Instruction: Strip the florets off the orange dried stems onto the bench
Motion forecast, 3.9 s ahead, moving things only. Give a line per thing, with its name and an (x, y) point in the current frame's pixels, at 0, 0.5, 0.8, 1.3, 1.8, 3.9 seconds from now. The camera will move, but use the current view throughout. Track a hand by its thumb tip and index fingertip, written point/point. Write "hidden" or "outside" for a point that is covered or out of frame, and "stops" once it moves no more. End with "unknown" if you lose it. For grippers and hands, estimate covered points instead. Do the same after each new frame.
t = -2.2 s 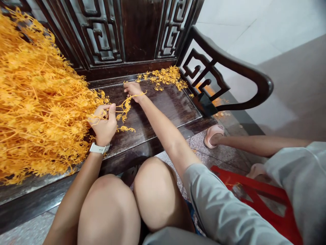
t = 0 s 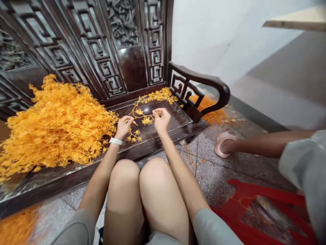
orange branching stem: (138, 118) (124, 122) (130, 123) (126, 123) (130, 124) (126, 124)
left hand: (134, 119)/(132, 120) (120, 120)/(120, 120) (123, 120)/(123, 121) (118, 120)/(118, 121) (123, 121)/(123, 123) (120, 121)/(120, 122)
right hand: (154, 112)/(155, 112) (174, 107)/(179, 112) (155, 120)/(158, 120) (158, 128)/(160, 122) (154, 127)/(155, 123) (151, 127)/(158, 116)

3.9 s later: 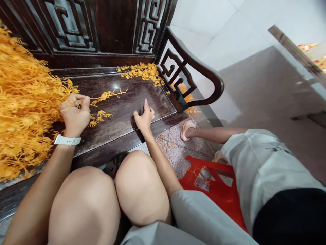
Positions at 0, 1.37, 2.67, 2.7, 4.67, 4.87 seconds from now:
orange branching stem: (99, 104) (110, 111) (97, 105) (97, 105) (98, 102) (110, 108)
left hand: (87, 99)/(87, 100) (96, 102)/(94, 105) (78, 90)/(75, 96) (78, 90)/(75, 96) (86, 93)/(87, 99) (99, 97)/(100, 104)
right hand: (136, 112)/(145, 99) (140, 107)/(135, 113) (136, 111)/(144, 98) (136, 110)/(142, 99) (128, 110)/(132, 97) (120, 115)/(122, 100)

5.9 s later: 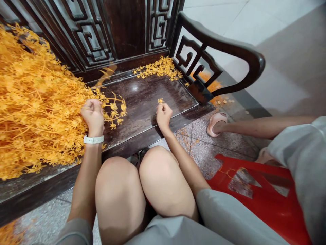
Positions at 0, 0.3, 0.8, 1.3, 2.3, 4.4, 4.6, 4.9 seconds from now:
orange branching stem: (111, 103) (112, 104) (114, 103) (129, 107) (133, 108) (110, 98) stops
small orange floret: (160, 101) (154, 95) (144, 85) hidden hidden hidden hidden hidden
left hand: (103, 97)/(105, 105) (98, 94)/(100, 102) (101, 93)/(104, 103) (122, 100)/(122, 104) (124, 101)/(124, 107) (93, 98)/(98, 102) (94, 98)/(98, 102) (94, 96)/(99, 102)
right hand: (160, 101)/(158, 110) (156, 104)/(159, 104) (153, 111)/(165, 92) (143, 110)/(143, 102) (145, 106)/(150, 108) (157, 103)/(154, 105) unknown

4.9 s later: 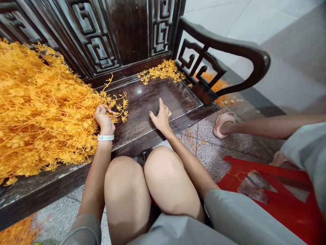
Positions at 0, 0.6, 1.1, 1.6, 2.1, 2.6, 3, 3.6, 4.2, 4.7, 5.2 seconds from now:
orange branching stem: (116, 103) (133, 111) (137, 111) (116, 99) (135, 112) (137, 114) (139, 112) (116, 106) (123, 104) (123, 104) (125, 102)
small orange floret: hidden hidden hidden hidden hidden hidden (155, 109) (155, 112) (157, 125) hidden hidden
left hand: (102, 101)/(106, 107) (128, 105)/(127, 111) (138, 109)/(135, 114) (114, 105)/(111, 108) (140, 112)/(137, 116) (139, 112)/(136, 116) (129, 106)/(129, 111) (103, 101)/(104, 107) (114, 99)/(115, 107) (110, 98)/(114, 108) (119, 103)/(120, 108)
right hand: (152, 112)/(159, 98) (146, 112)/(144, 105) (150, 108)/(148, 114) (153, 106)/(155, 116) (144, 116)/(142, 115) (147, 113)/(147, 115) (149, 109)/(153, 112) (155, 107)/(155, 110) (159, 122)/(160, 114) (158, 129)/(160, 115) (148, 111)/(149, 106)

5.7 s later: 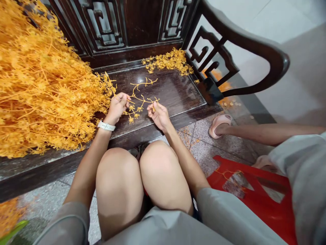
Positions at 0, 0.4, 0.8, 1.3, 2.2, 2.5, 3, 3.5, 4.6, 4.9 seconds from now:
orange branching stem: (138, 99) (136, 101) (137, 99) (137, 99) (138, 96) (123, 85) (129, 88) (129, 90) (145, 108) (148, 101)
small orange floret: (153, 109) hidden hidden hidden (160, 110) (155, 105) (155, 106) hidden hidden hidden
left hand: (130, 91)/(130, 100) (132, 93)/(131, 101) (134, 94)/(133, 102) (134, 97)/(132, 102) (133, 94)/(131, 100) (120, 87)/(122, 93) (122, 88)/(124, 94) (123, 88)/(123, 95) (145, 109)/(147, 101) (147, 111)/(145, 104)
right hand: (151, 100)/(151, 107) (152, 101)/(153, 108) (153, 101)/(152, 106) (153, 105)/(152, 109) (160, 97)/(150, 100) (159, 101)/(157, 92) (161, 112)/(165, 99) (157, 113)/(160, 100) (143, 108)/(145, 112) (149, 105)/(152, 108)

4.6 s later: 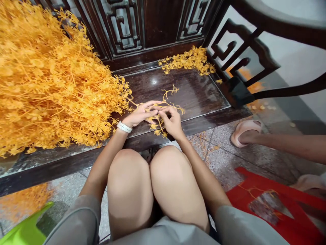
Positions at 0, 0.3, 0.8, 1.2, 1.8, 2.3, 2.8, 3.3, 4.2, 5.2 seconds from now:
orange branching stem: (160, 110) (163, 104) (161, 105) (164, 104) (153, 99) (150, 98) (158, 100) (165, 105) (165, 100) (155, 105)
left hand: (159, 112)/(162, 104) (161, 114)/(160, 106) (161, 111)/(154, 109) (156, 110)/(154, 111) (143, 100)/(142, 99) (139, 100)/(140, 95) (147, 102)/(146, 98) (161, 116)/(159, 108) (156, 120)/(162, 112) (162, 110)/(156, 111)
right hand: (158, 111)/(160, 114) (164, 107)/(166, 111) (162, 110)/(164, 108) (164, 110)/(165, 112) (174, 113)/(172, 109) (178, 119)/(182, 106) (177, 118)/(176, 111) (160, 121)/(162, 106) (168, 109)/(163, 112) (162, 111)/(164, 112)

